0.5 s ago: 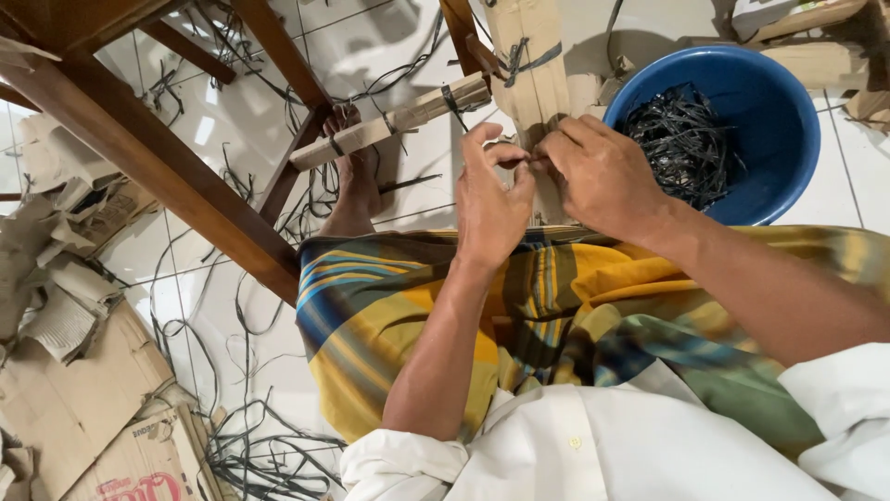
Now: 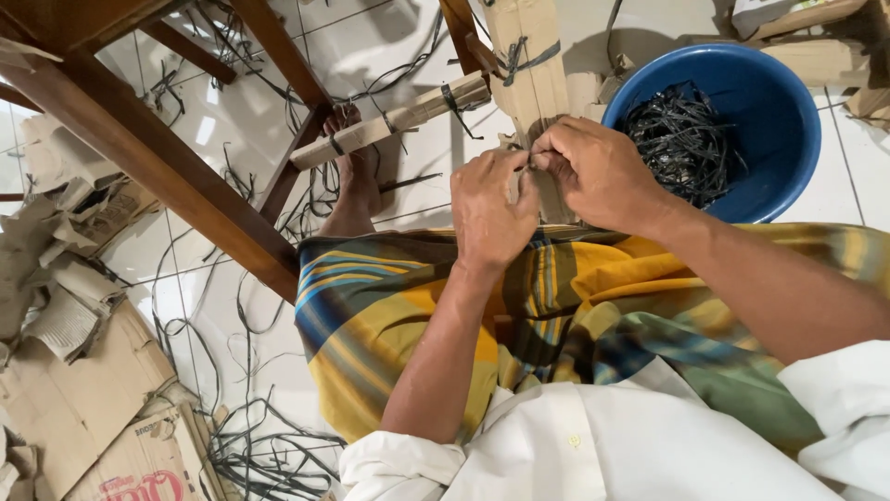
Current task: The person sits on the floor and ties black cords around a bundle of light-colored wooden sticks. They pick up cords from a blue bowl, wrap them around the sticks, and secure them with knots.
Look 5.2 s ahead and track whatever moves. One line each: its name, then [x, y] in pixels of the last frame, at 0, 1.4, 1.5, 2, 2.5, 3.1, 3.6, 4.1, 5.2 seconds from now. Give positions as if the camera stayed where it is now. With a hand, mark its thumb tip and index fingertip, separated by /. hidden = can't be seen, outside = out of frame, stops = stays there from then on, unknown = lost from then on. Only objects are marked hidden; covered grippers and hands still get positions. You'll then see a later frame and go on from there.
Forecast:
wooden chair partly wrapped in cardboard: [285, 84] [285, 84] [285, 84] [288, 91] [296, 98] [302, 115] [360, 137] [373, 122] [336, 126]
black cord: [530, 157] [540, 155] [540, 156] [529, 153] [555, 128] [602, 96] [668, 49] hidden [670, 50]
corrugated cardboard piece: hidden [524, 206] [524, 206] [524, 206] [524, 206] [524, 206] [524, 206] [524, 206] [498, 187]
left hand: [525, 176]/[530, 161] [492, 151]/[493, 165] [493, 156]/[496, 171] [198, 197]/[128, 213] [253, 194]/[228, 200] [302, 212]/[282, 205] [379, 219]/[339, 212] [372, 211]/[320, 191] [424, 290]/[383, 281]
right hand: [536, 154]/[550, 164] [581, 131]/[611, 156] [584, 139]/[608, 161] [501, 168]/[567, 82] [542, 132]/[592, 52] [586, 111]/[632, 37] [649, 65]/outside unknown

